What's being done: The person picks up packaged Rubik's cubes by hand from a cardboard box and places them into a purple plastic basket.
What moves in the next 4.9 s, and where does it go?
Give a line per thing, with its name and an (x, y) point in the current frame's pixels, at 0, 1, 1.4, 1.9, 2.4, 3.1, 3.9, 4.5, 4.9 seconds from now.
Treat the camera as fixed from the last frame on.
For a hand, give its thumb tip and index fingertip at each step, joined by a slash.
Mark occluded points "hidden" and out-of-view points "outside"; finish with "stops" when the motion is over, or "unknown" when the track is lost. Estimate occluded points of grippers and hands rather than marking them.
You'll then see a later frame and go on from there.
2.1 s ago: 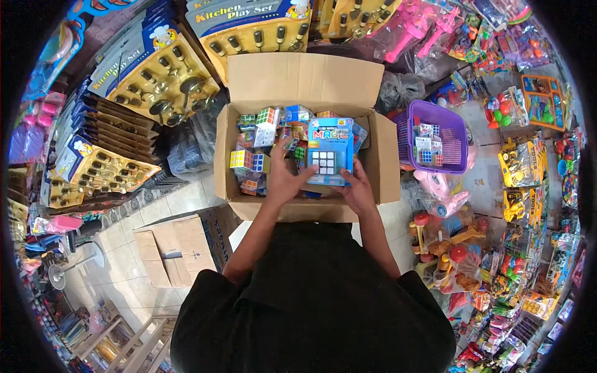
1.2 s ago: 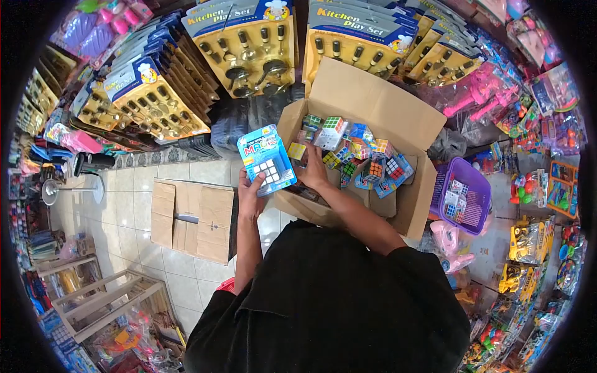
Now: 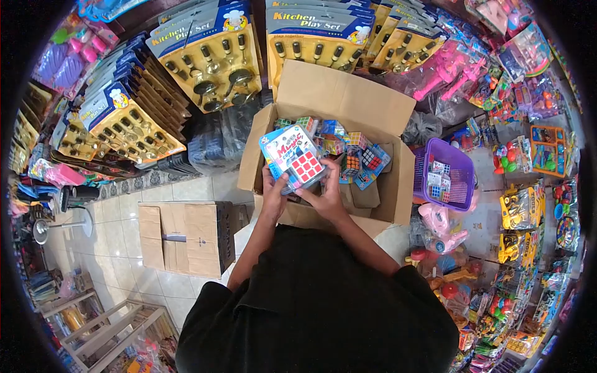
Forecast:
blue carded cube pack with white face: (272, 160) (235, 170) (264, 167) (373, 198) (407, 236) (440, 204) (413, 169) (417, 182) (417, 180)
Magic cube pack with red face: (296, 159) (257, 171) (288, 169) (393, 215) (424, 249) (460, 218) (435, 173) (438, 180) (439, 178)
clear cube pack with green face: (306, 125) (307, 142) (360, 169) (422, 240) (456, 267) (492, 231) (465, 180) (426, 165) (425, 166)
left hand: (285, 174)/(276, 161) (244, 188)/(240, 176) (273, 182)/(269, 168) (384, 222)/(382, 205) (423, 252)/(422, 241) (459, 216)/(456, 207) (437, 179)/(432, 171) (446, 187)/(436, 178) (447, 184)/(435, 177)
right hand: (299, 190)/(321, 161) (318, 147)/(315, 144) (385, 153)/(375, 151) (440, 225)/(435, 217) (464, 268)/(467, 259) (483, 245)/(491, 229) (463, 187)/(465, 178) (427, 178)/(427, 162) (439, 170)/(441, 160)

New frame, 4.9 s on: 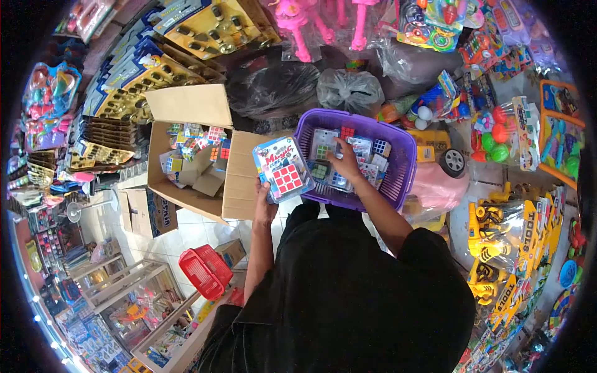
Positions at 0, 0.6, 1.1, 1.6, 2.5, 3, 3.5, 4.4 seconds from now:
blue carded cube pack with white face: (262, 172) (327, 151) (305, 160) (337, 159) (372, 156) (367, 153) stops
Magic cube pack with red face: (284, 170) (360, 157) (350, 145) (343, 141) stops
left hand: (265, 183)/(267, 171) (328, 157)/(323, 151) (298, 165)/(295, 159) (336, 165)/(328, 156) (331, 174)/(328, 167) (303, 200)/(307, 202) (278, 239)/(278, 240) (197, 234)/(201, 230)
right hand: (328, 153)/(336, 138) (363, 182)/(372, 157) (348, 162)/(355, 143) (354, 183)/(358, 157) (369, 169)/(382, 156) (314, 219)/(311, 216) (311, 221)/(313, 216) (180, 230)/(182, 229)

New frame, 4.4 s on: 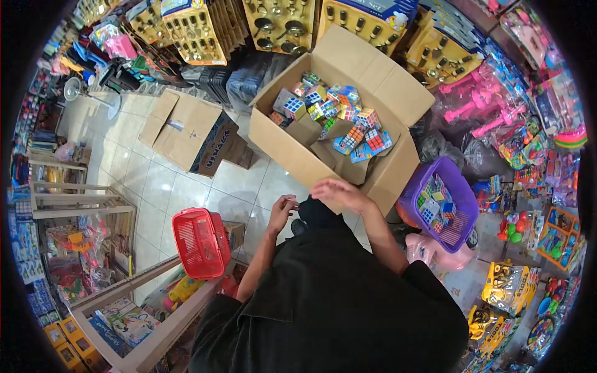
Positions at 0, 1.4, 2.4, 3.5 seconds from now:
small blue-yellow cube pack: (289, 104) (290, 100) (292, 87) (283, 80)
left hand: (293, 200)/(295, 197) (289, 105)/(295, 87) (276, 77)/(282, 78) (269, 73)/(276, 70)
right hand: (327, 187)/(316, 186) (318, 114)/(319, 117) (298, 91)/(300, 88) (333, 97)/(318, 99)

